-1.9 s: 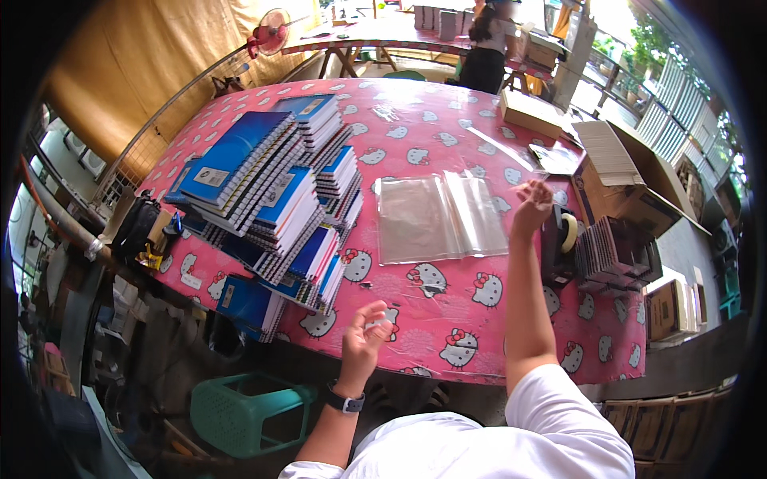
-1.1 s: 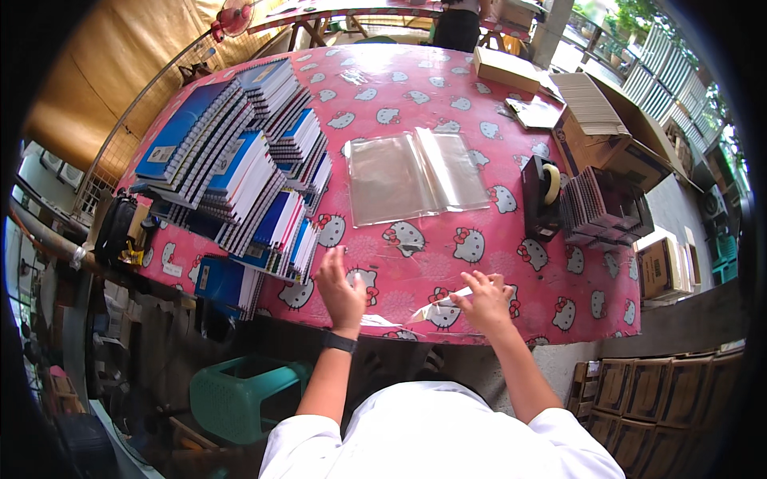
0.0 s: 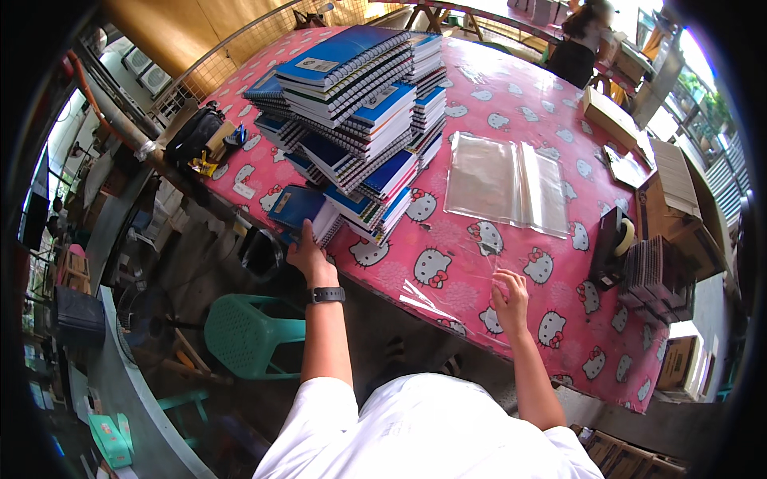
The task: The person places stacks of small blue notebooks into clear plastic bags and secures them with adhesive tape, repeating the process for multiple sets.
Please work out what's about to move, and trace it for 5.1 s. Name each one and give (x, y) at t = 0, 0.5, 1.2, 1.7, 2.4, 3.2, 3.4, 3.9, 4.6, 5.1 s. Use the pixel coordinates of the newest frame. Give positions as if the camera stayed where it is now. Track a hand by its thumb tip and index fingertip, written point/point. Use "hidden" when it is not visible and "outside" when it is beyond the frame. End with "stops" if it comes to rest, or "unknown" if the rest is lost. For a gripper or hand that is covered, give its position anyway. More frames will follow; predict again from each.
stack of small blue spiral notebooks: (302, 212) (276, 235) (500, 286) (492, 278) (500, 275) (501, 270) (492, 269) (504, 274) (478, 263) (488, 261)
clear plastic wrapper: (449, 285) (459, 285) (488, 298) (488, 298) (488, 298) (501, 298) (497, 291) (500, 284) (480, 273) (478, 276)
left hand: (307, 220)/(303, 232) (304, 253)/(286, 243) (487, 309)/(489, 263) (483, 300)/(481, 263) (498, 274)/(490, 269) (506, 282)/(464, 243) (500, 287)/(464, 243) (501, 287)/(468, 249) (472, 272)/(448, 246) (461, 255)/(461, 245)
right hand: (496, 287)/(497, 276) (487, 305)/(492, 285) (497, 308)/(514, 270) (488, 308)/(519, 237) (532, 295)/(548, 290) (481, 317)/(482, 303) (503, 292)/(507, 293) (527, 259)/(522, 260) (474, 281)/(499, 258) (479, 275)/(498, 248)

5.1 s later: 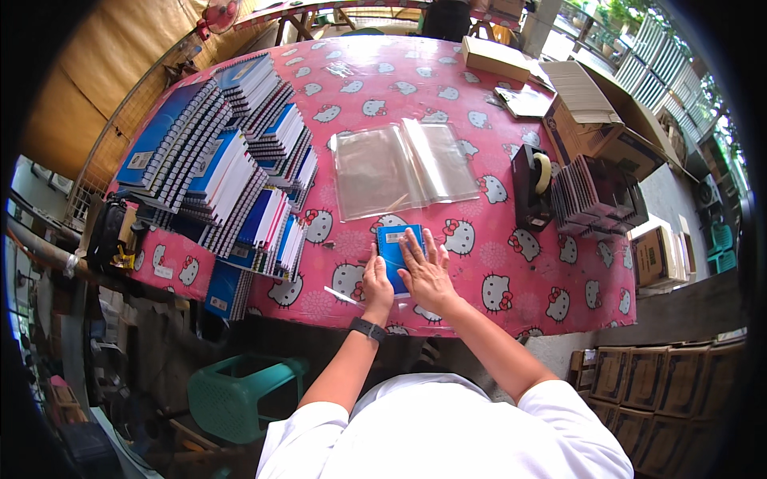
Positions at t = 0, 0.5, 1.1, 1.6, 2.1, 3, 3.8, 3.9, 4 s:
clear plastic wrapper: (395, 275) (390, 275) (405, 258) (406, 260) (404, 264) (397, 268) (404, 268) stops
left hand: (377, 256)/(376, 246) (347, 281)/(331, 271) (390, 278)/(387, 266) (378, 240)/(379, 229) (394, 268)/(385, 233) (401, 280)/(401, 241) (412, 282)/(407, 239) stops
right hand: (402, 270)/(411, 236) (402, 270)/(404, 238) (392, 244)/(401, 245) (402, 246)/(405, 250) (416, 288)/(408, 236) (495, 231)/(513, 207) (419, 241)/(428, 232) (408, 244)/(419, 234) (395, 256)/(416, 239)

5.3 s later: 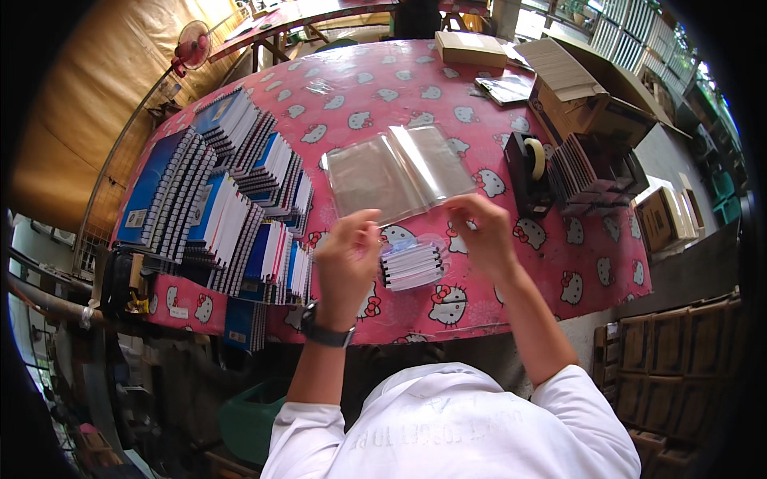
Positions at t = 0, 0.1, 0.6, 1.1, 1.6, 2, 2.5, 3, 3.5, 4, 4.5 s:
clear plastic wrapper: (411, 249) (414, 256) (405, 257) (405, 256) (405, 263) (408, 263) (412, 263) (406, 260) (410, 266) (415, 265) (409, 263)
piece of clear tape: hidden hidden hidden hidden (538, 183) (430, 245) hidden hidden hidden hidden hidden
left hand: (369, 237)/(371, 217) (335, 257)/(343, 240) (373, 305)/(403, 274) (378, 304)/(417, 278) (374, 304)/(414, 278) (379, 304)/(420, 279) (403, 305)/(414, 271) (398, 265)/(384, 237) (399, 280)/(402, 248) (409, 287)/(409, 266) (426, 307)/(415, 274)
right hand: (449, 229)/(442, 216) (473, 248)/(457, 234) (458, 291)/(415, 282) (461, 290)/(426, 273) (541, 189)/(541, 194) (443, 240)/(446, 247) (462, 266)/(466, 246) (416, 253)/(413, 241) (424, 272)/(410, 253) (417, 293)/(426, 273) (415, 262)/(423, 258)

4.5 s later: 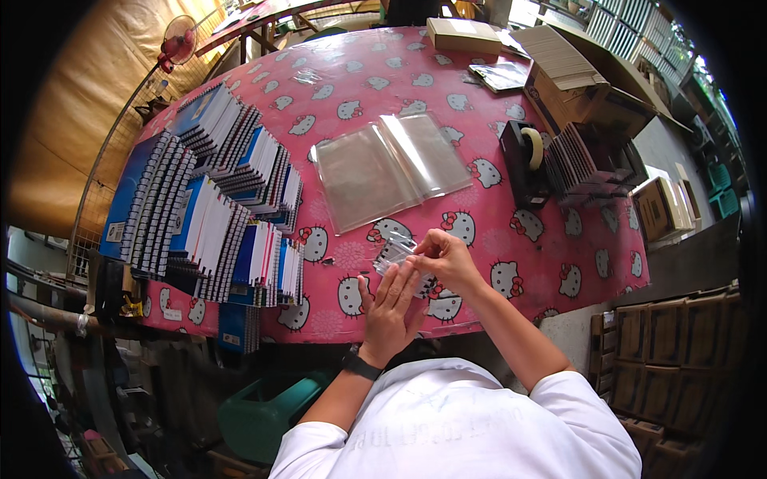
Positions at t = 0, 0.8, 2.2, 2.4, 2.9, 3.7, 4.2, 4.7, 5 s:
stack of small blue spiral notebooks: (405, 269) (409, 267) (414, 258) (428, 250) (429, 265) (425, 266) (427, 261) (424, 265) (423, 267)
clear plastic wrapper: (403, 260) (411, 260) (414, 255) (449, 244) (428, 248) (422, 259) stops
left hand: (421, 305)/(410, 272) (422, 315)/(421, 269) (415, 280)/(434, 230) (416, 285)/(373, 214) (414, 240)/(405, 211) (397, 312)/(412, 282) (415, 296)/(427, 273) (398, 310)/(407, 278) (402, 309)/(409, 268)
right hand: (409, 258)/(417, 255) (541, 176)/(543, 181) (457, 251)/(464, 252) (457, 284)/(452, 249) (450, 225)/(450, 219) (471, 300)/(430, 287) (469, 302)/(427, 287) (478, 308)/(426, 291) (480, 305)/(426, 293)

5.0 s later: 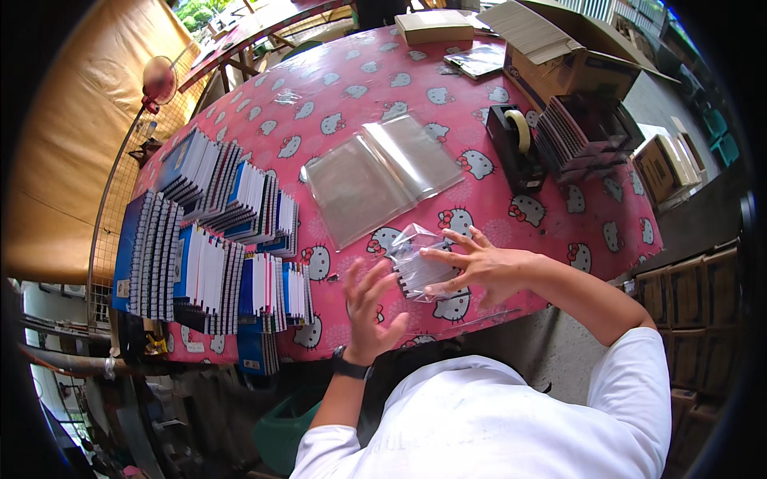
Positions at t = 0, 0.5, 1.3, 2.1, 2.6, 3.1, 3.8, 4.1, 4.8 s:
piece of clear tape: hidden hidden hidden hidden hidden hidden (536, 186) (449, 229) hidden
left hand: (407, 315)/(406, 275) (415, 319)/(428, 277) (418, 316)/(428, 276) (404, 323)/(404, 278) (414, 325)/(420, 276) (425, 317)/(439, 272) (426, 317)/(442, 271) (427, 319)/(443, 270) (434, 289)/(431, 269)
right hand: (488, 300)/(429, 296) (460, 297)/(427, 272) (418, 216)/(417, 205) (483, 278)/(439, 276) (474, 288)/(424, 297) (440, 213)/(433, 212) (538, 185)/(538, 189) (457, 221)/(462, 228) (442, 287)/(440, 275)

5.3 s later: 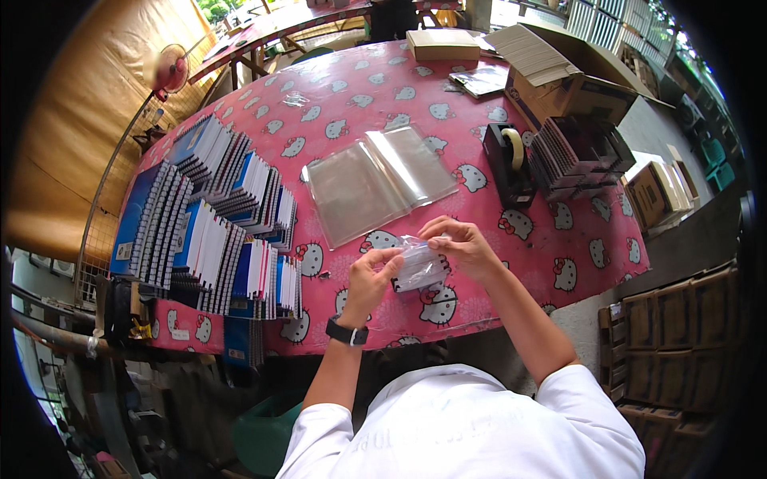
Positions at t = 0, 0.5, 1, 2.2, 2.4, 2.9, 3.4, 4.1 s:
left hand: (402, 259)/(398, 252) (417, 258)/(417, 251) (412, 272)/(407, 256) (415, 261)/(417, 252) (422, 257)/(425, 246) (412, 247)/(409, 232) (414, 246)/(410, 224) (423, 282)/(424, 259)
right hand: (429, 254)/(424, 240) (431, 258)/(432, 245) (404, 240)/(404, 234) (417, 230)/(416, 230) (417, 229)/(411, 224) (437, 264)/(428, 248) (446, 246)/(443, 226) (432, 281)/(431, 266)

